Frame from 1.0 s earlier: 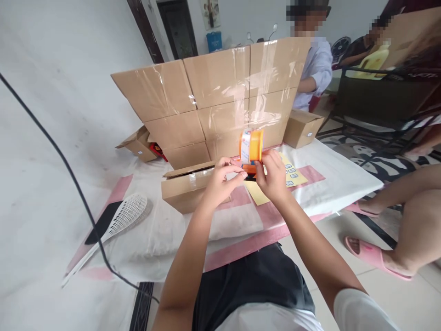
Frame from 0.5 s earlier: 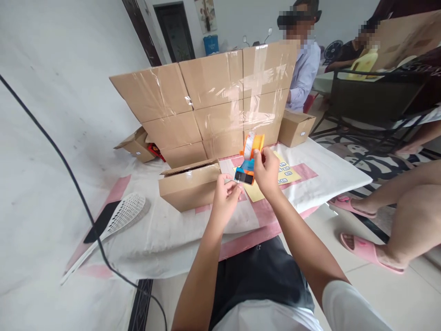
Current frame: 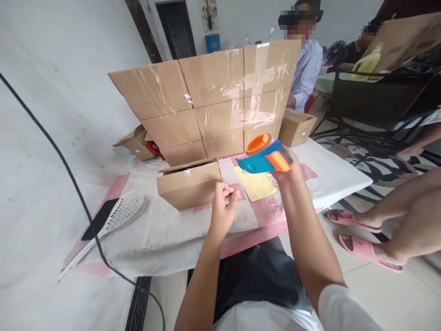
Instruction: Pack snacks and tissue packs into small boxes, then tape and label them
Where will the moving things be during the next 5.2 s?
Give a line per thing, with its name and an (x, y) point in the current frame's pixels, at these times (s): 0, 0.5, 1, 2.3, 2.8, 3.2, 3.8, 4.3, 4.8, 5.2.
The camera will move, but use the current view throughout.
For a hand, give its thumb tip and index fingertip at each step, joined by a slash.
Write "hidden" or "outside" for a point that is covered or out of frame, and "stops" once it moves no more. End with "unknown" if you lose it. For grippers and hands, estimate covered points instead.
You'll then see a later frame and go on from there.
orange and blue tape dispenser: (263, 156) (231, 153) stops
small cardboard box: (189, 185) (189, 185) (189, 185) (190, 182) (189, 180) (188, 179) (192, 177) stops
strip of clear tape: (232, 194) (215, 193) (215, 192) (183, 173) hidden hidden hidden hidden hidden hidden
left hand: (237, 187)/(229, 189) (218, 188)/(208, 193) (214, 193)/(208, 195) (189, 182)/(183, 167) (189, 184)/(191, 171) (196, 189)/(196, 177) stops
right hand: (268, 137)/(269, 149) (229, 156)/(228, 158) (217, 189)/(220, 196) (189, 165)/(192, 170) (223, 146)/(223, 145) (279, 165)/(275, 166) (269, 171)/(269, 169) (270, 168)/(270, 168) (278, 170)/(277, 170) (288, 161)/(285, 160)

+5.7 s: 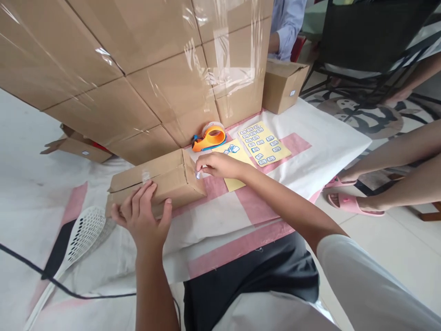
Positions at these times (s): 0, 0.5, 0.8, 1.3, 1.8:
small cardboard box: (157, 184) (158, 180) (154, 182) (146, 196) (365, 114)
left hand: (167, 199)/(156, 184) (170, 198)/(155, 186) (169, 199)/(157, 184) (165, 212)/(155, 199) (164, 230)/(150, 217)
right hand: (202, 169)/(198, 174) (198, 169)/(197, 164) (197, 203)/(191, 176) (184, 214)/(183, 155) (359, 138)/(440, 110)

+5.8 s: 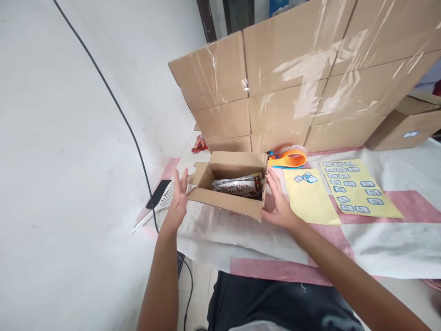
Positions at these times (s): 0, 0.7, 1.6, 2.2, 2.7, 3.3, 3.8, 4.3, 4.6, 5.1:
small cardboard box: (229, 187) (238, 179) stops
left hand: (187, 184)/(178, 166) (218, 183)/(207, 158) (249, 194)/(243, 176) (247, 195)/(242, 173) (244, 197)/(244, 172) (243, 197)/(243, 172) (244, 198)/(239, 173) stops
right hand: (252, 209)/(264, 173) (262, 189)/(269, 156) (338, 187)/(329, 176) (382, 195)/(365, 189) (384, 209)/(369, 202) (377, 214)/(363, 208) (372, 205)/(364, 203) (381, 209)/(366, 203) (375, 207)/(365, 201) (372, 194)/(362, 185)

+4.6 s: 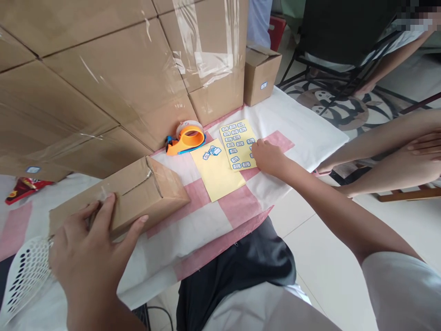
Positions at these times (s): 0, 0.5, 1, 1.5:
small blue and white label: hidden (252, 143) (175, 181) (176, 183)
right hand: (261, 155)/(256, 151) (252, 147)/(246, 142) (176, 178)/(175, 184) (179, 178)/(174, 184)

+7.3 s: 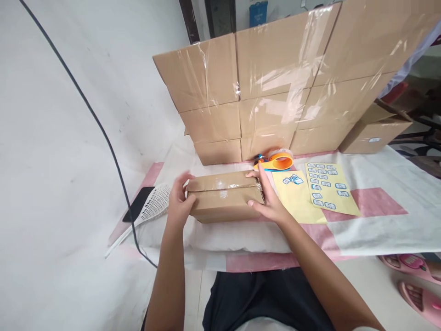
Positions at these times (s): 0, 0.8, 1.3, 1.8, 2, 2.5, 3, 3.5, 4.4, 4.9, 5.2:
orange and blue tape dispenser: (274, 162) (274, 161) (284, 156) (320, 172) (319, 176) (298, 192) (290, 205) (280, 166) (273, 161) stops
small cardboard box: (223, 196) (228, 195) (239, 199) (230, 206) (230, 206) (230, 206) (230, 206) (230, 206) (226, 200) (223, 194) (223, 193)
strip of clear tape: hidden hidden hidden hidden hidden hidden hidden (278, 236) (218, 186) (223, 185) hidden
left hand: (194, 194)/(193, 174) (220, 206)/(214, 190) (235, 202)/(232, 185) (306, 210)/(304, 213) (309, 221)/(308, 220) (294, 228)/(281, 228) (294, 232)/(280, 232) (281, 233)/(267, 234) (221, 208)/(215, 191) (229, 210)/(229, 196) (231, 214)/(230, 195)
right hand: (247, 200)/(253, 167) (274, 162)/(277, 167) (288, 158)/(285, 167) (329, 189)/(319, 192) (329, 189)/(322, 192) (313, 188)/(316, 201) (298, 194)/(299, 202) (286, 162)/(286, 167) (223, 175)/(223, 182) (250, 160)/(255, 147) (344, 197)/(349, 194)

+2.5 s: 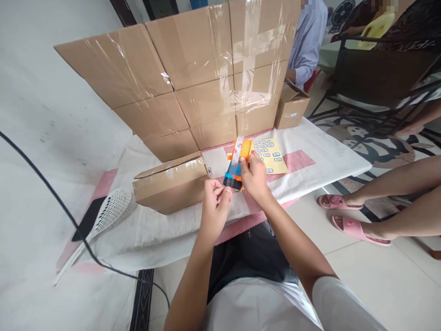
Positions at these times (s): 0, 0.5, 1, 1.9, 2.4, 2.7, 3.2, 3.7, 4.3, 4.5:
orange and blue tape dispenser: (238, 163) (238, 176) (230, 147) (224, 144) stops
strip of clear tape: hidden hidden (223, 200) (165, 172) (171, 170) hidden hidden hidden hidden hidden
left hand: (229, 188)/(221, 191) (234, 193)/(227, 197) (223, 196)/(215, 201) (170, 190)/(159, 175) (181, 191)/(179, 178) (184, 195)/(178, 177) (262, 161)/(263, 151) (257, 159)/(252, 143) (272, 166)/(271, 159) (269, 163)/(270, 165)
right hand: (243, 155)/(247, 165) (239, 165)/(241, 171) (231, 142)/(231, 146) (170, 161)/(172, 168) (199, 145)/(201, 133) (278, 161)/(281, 158) (280, 163)/(280, 151) (273, 161)/(279, 151) (273, 161)/(269, 170) (272, 163)/(265, 169)

